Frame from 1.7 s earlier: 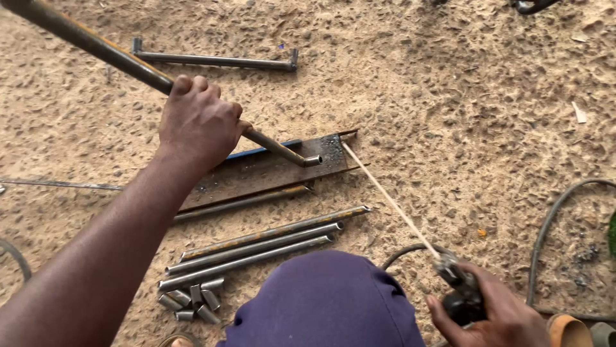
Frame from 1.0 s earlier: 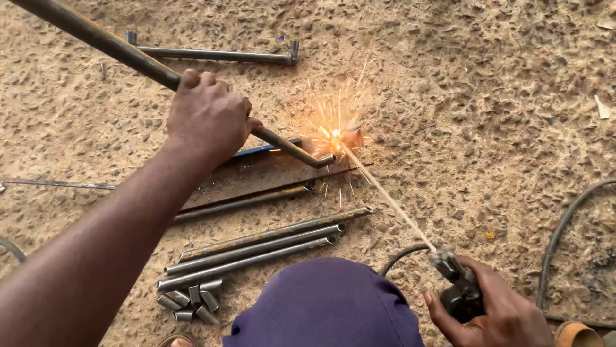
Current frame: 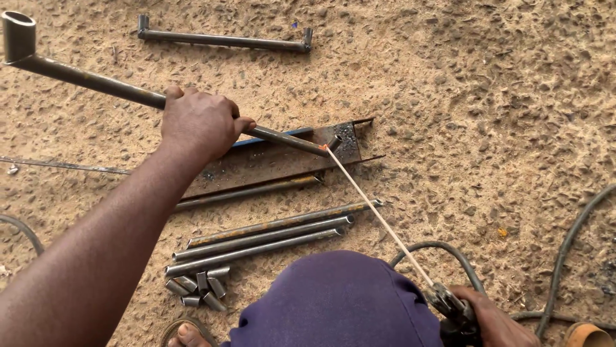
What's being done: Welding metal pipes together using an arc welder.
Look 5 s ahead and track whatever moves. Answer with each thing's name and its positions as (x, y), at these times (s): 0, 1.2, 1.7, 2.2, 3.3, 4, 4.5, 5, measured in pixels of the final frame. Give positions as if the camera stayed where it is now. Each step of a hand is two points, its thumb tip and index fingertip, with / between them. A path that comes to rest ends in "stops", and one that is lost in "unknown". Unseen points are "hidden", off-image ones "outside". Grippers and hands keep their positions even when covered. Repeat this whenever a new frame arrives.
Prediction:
steel pipe with short angled ends: (166, 102) (181, 138) (176, 141) (191, 162) (204, 178) (204, 182) stops
electrode holder with welding rod: (454, 312) (448, 318) (444, 318) (443, 318) (445, 322) (448, 325) (438, 326) (448, 332)
left hand: (250, 130)/(227, 126) (238, 141)/(223, 140) (243, 144)/(225, 139) (234, 155)/(220, 160) (235, 168)/(220, 176) (235, 170)/(220, 179) (235, 172)/(222, 180) (236, 175)/(221, 180)
right hand: (449, 317)/(455, 285) (440, 326)/(451, 291) (437, 324)/(445, 293) (433, 318)/(446, 294) (435, 324)/(447, 296) (444, 327)/(451, 297) (439, 323)/(443, 300) (448, 333)/(451, 303)

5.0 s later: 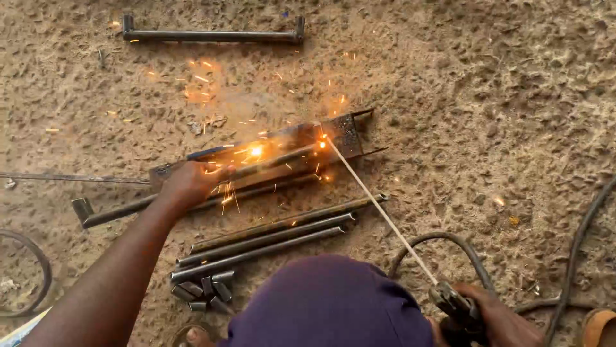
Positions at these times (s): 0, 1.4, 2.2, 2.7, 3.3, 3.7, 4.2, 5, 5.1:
steel pipe with short angled ends: (204, 181) (188, 168) (185, 171) (183, 173) stops
electrode holder with welding rod: (458, 310) (448, 313) (454, 314) (442, 307) (442, 305) (447, 306) (440, 304) stops
left hand: (232, 169)/(218, 174) (226, 159)/(212, 163) (221, 161)/(204, 168) (222, 159)/(200, 162) (220, 159)/(201, 167) stops
right hand: (458, 312)/(461, 282) (448, 302)/(453, 288) (432, 318)/(456, 280) (431, 321)/(443, 282) (442, 322)/(446, 280) (445, 325)/(440, 293) (428, 324)/(443, 281) (424, 314)/(447, 283) (424, 311)/(444, 282)

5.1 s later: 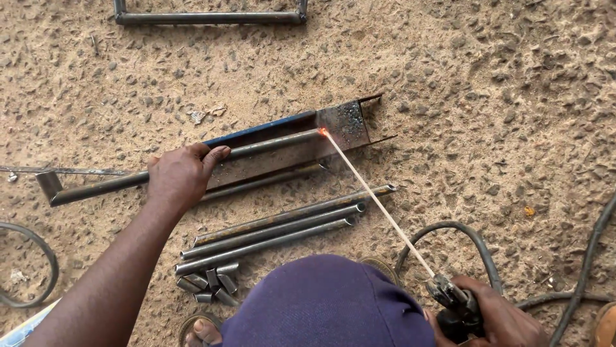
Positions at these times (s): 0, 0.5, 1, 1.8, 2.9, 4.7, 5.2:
steel pipe with short angled ends: (190, 167) (190, 165) (190, 166) (191, 167) (196, 169) (234, 204) (232, 203)
left hand: (227, 153)/(210, 159) (227, 155)/(213, 154) (229, 152)/(212, 161) (228, 153)/(212, 159) (230, 159)/(214, 165) (247, 207)/(225, 209) (248, 207)/(226, 206)
right hand: (437, 305)/(459, 276) (460, 312)/(459, 282) (432, 322)/(448, 280) (441, 313)/(453, 282) (460, 314)/(463, 284) unknown

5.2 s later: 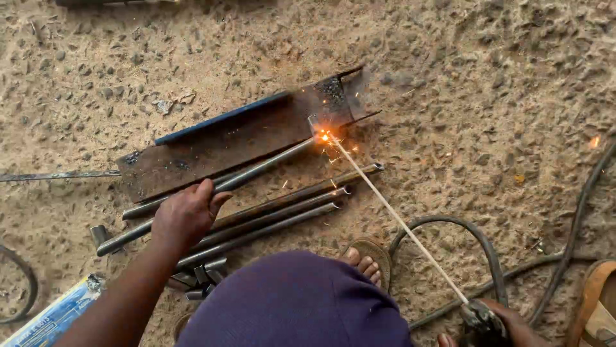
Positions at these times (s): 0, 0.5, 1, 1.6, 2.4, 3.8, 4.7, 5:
electrode holder with welding rod: hidden (477, 324) (488, 326) (478, 326) (474, 323) (471, 320) (496, 308) (472, 284)

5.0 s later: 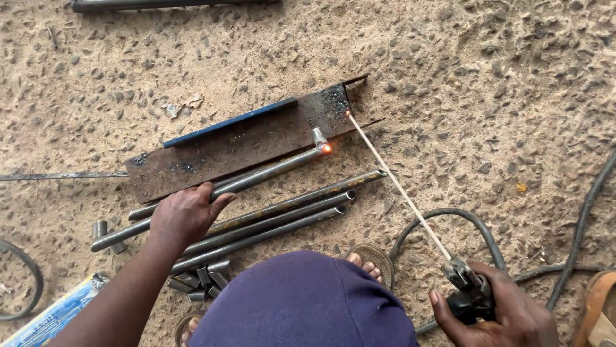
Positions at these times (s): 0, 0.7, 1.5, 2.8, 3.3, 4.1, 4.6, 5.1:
steel pipe with short angled ends: (215, 195) (215, 195) (217, 195) (220, 196) (218, 197) (215, 197) (215, 193) (190, 179)
electrode holder with welding rod: (469, 289) (491, 308) (484, 334) (485, 339) (490, 337) (476, 333) (497, 318) (454, 296)
left hand: (231, 199)/(206, 207) (232, 197)/(205, 206) (230, 200)/(208, 205) (233, 197)/(213, 201) (231, 198)/(209, 208) (228, 203)/(208, 200) (223, 185)/(206, 219) (206, 159)/(195, 189)
right hand: (441, 300)/(468, 267) (462, 306)/(483, 286) (478, 324)/(472, 313) (487, 326)/(478, 312) (488, 320)/(472, 318) (442, 338)/(468, 314) (454, 321)/(474, 300) (422, 301)/(446, 268)

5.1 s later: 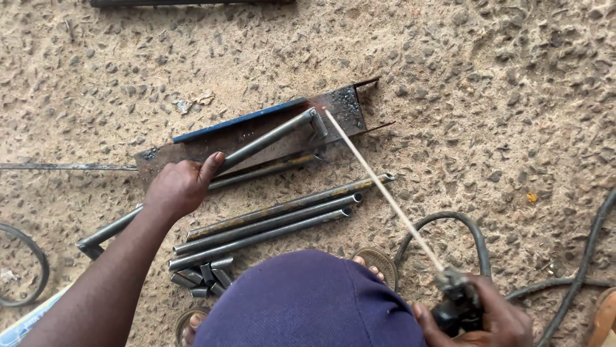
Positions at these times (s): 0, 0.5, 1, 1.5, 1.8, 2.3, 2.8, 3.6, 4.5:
steel pipe with short angled ends: (202, 176) (218, 168) (218, 166) (216, 172) (216, 174) (222, 178) (221, 176) (219, 172) (215, 164)
electrode holder with welding rod: (459, 301) (474, 283) (443, 227) (427, 200) (439, 190) (446, 195) (447, 191) (446, 191) (480, 215)
left hand: (220, 157)/(205, 187) (239, 151)/(230, 156) (234, 145)/(230, 151) (232, 144)/(233, 163) (233, 149)/(233, 156) (241, 149)/(237, 166) (235, 149)/(233, 160) (233, 145)/(235, 155) (234, 145)/(224, 152)
right hand: (427, 305)/(451, 274) (442, 298)/(471, 265) (439, 244)/(456, 216) (421, 203)/(421, 203) (441, 198)/(445, 189) (447, 186)/(444, 199) (457, 189)/(449, 194) (446, 196)/(444, 182) (472, 223)/(481, 198)

